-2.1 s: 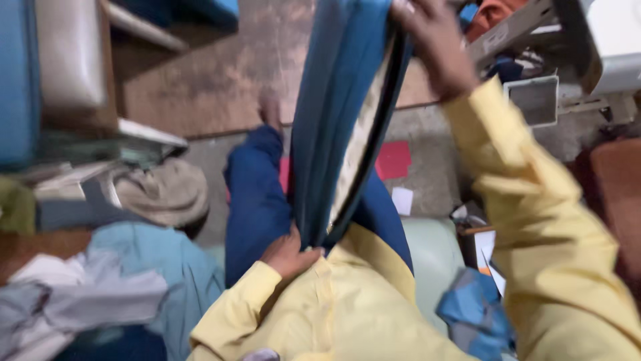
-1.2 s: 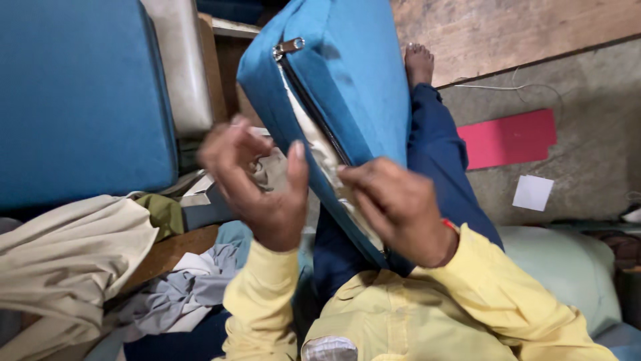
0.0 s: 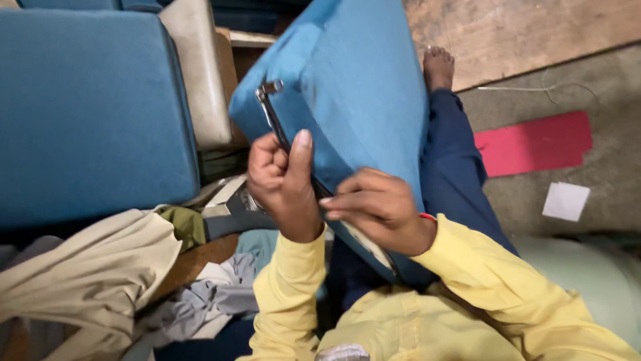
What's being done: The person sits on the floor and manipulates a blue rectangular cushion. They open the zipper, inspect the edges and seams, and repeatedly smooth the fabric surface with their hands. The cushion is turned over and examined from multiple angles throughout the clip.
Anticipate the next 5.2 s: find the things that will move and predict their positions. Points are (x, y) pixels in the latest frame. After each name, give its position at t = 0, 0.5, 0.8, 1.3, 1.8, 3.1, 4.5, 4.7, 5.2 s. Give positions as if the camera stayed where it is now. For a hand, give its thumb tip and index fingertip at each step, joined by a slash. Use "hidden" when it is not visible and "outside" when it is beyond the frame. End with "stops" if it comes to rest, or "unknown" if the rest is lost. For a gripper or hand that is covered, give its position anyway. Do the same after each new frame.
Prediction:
blue zippered cushion: (340, 125) (340, 118) (331, 125) (325, 131) (325, 125) (353, 143) (352, 128) (348, 119) (336, 140)
left hand: (305, 136)/(297, 137) (313, 139)/(307, 139) (317, 134)/(300, 140) (299, 139)/(289, 148) (300, 139)/(286, 146) (302, 243)/(346, 178) (314, 143)/(305, 174) (316, 123)/(297, 162) (313, 121)/(317, 148)
right hand: (343, 194)/(341, 185) (341, 64)/(327, 31) (317, 81)/(289, 54) (313, 75)/(311, 62) (361, 152)/(356, 103) (364, 209)/(361, 201) (350, 209)/(347, 199) (346, 208)/(344, 197) (325, 80)/(316, 42)

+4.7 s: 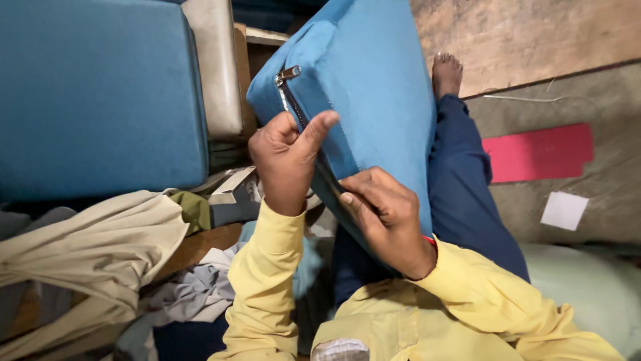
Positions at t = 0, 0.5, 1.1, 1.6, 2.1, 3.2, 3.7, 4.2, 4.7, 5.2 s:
blue zippered cushion: (351, 110) (338, 129) (332, 142) (349, 143) (346, 142) (344, 142) (346, 139) (344, 141) (348, 137) (347, 146)
left hand: (320, 113)/(300, 149) (317, 110)/(320, 136) (339, 108)/(325, 135) (336, 95)/(333, 124) (326, 109)/(326, 119) (303, 93)/(301, 95) (318, 86)/(313, 87) (337, 82)/(313, 82) (340, 80)/(290, 56) (367, 160)/(327, 142)
right hand: (345, 195)/(343, 184) (330, 71)/(324, 35) (314, 58)/(306, 57) (318, 27)/(322, 21) (312, 25)/(328, 35) (321, 73)/(310, 49) (320, 46)/(321, 34) (313, 50)/(299, 38) (310, 63)/(314, 54) (344, 125)/(341, 127)

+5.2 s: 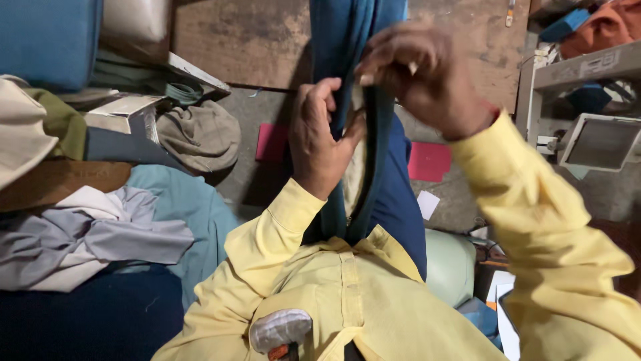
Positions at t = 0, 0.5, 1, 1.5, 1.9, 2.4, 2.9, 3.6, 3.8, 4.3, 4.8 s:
blue zippered cushion: (356, 90) (353, 80) (350, 100) (351, 105) (306, 117) (326, 117) (331, 132) (331, 136) (334, 139) (339, 139) (352, 141)
left hand: (361, 113)/(337, 79) (353, 104)/(302, 52) (350, 160)/(345, 142) (362, 152)/(335, 163) (325, 148)/(315, 155) (349, 163)/(337, 168) (359, 189)/(348, 192) (347, 197)/(336, 206) (351, 198)/(338, 204) (358, 219)/(362, 202) (359, 191)/(363, 180)
right hand: (365, 66)/(366, 66) (365, 138)/(385, 114) (354, 171)/(368, 167) (342, 187)/(350, 182) (354, 143)/(357, 128) (351, 162)/(355, 125) (369, 161)/(360, 131) (370, 175)/(361, 134) (366, 174)/(363, 134) (352, 192)/(378, 173) (378, 181)/(380, 173)

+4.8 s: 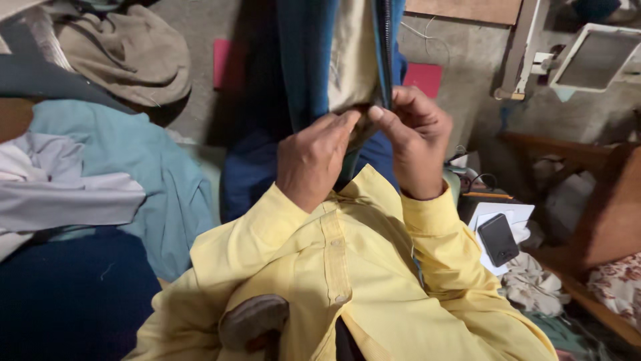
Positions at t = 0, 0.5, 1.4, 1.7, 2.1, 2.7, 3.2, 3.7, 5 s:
blue zippered cushion: (340, 55) (312, 42) outside outside outside outside outside outside outside
left hand: (350, 125)/(355, 111) (330, 127)/(328, 128) outside outside outside outside outside outside outside
right hand: (374, 112)/(377, 101) (337, 127)/(347, 113) (311, 97)/(315, 91) (313, 94)/(318, 89) (316, 98)/(322, 93) (326, 85)/(345, 47) (341, 18)/outside (335, 22)/outside outside

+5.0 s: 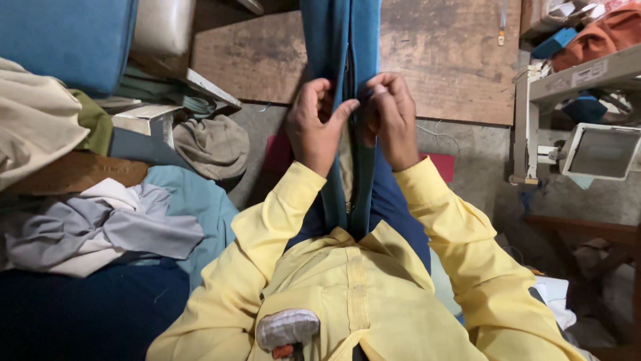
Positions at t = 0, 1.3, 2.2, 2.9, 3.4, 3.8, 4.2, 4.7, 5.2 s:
blue zippered cushion: (346, 90) (346, 104) (351, 143) (320, 135) (320, 110) (344, 132) (325, 151) (357, 147) (356, 150)
left hand: (353, 100)/(328, 84) (355, 95)/(333, 75) (348, 198)/(339, 175) (261, 68)/(245, 56) (211, 59)/(206, 65) (193, 99)/(203, 101) (212, 92)/(223, 93) (335, 190)/(331, 159) (364, 230)/(363, 182)
right hand: (374, 91)/(372, 89) (363, 45)/(353, 27) (365, 209)/(365, 194) (380, 171)/(341, 171) (431, 149)/(407, 150) (445, 173)/(441, 159) (423, 203)/(421, 190) (397, 217)/(415, 192) (389, 213)/(393, 199)

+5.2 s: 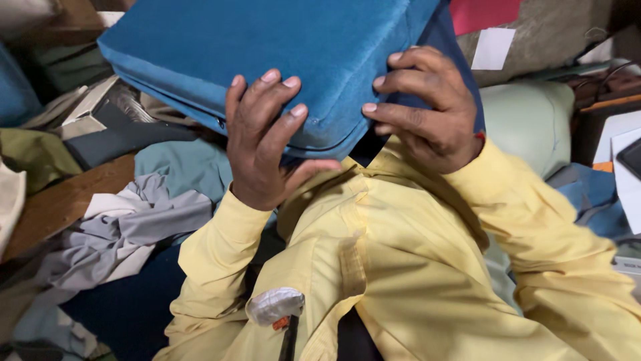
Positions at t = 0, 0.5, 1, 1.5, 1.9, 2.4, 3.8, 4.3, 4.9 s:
blue zippered cushion: (275, 55) (268, 59) (262, 63) (245, 70) (243, 83) (245, 57) (288, 35) (308, 2) outside
left hand: (342, 167)/(299, 112) (338, 154)/(302, 97) (332, 161)/(294, 118) (314, 152)/(290, 138) (315, 148)/(290, 150) (310, 124)/(281, 123) (186, 71)/(160, 58) (142, 24)/(141, 19) (291, 106)/(280, 85)
right hand: (376, 124)/(369, 106) (359, 120)/(364, 102) (351, 142)/(358, 120) (331, 130)/(337, 119) (332, 152)/(334, 135) (323, 126)/(343, 112) (333, 148)/(367, 66) (554, 38)/outside outside

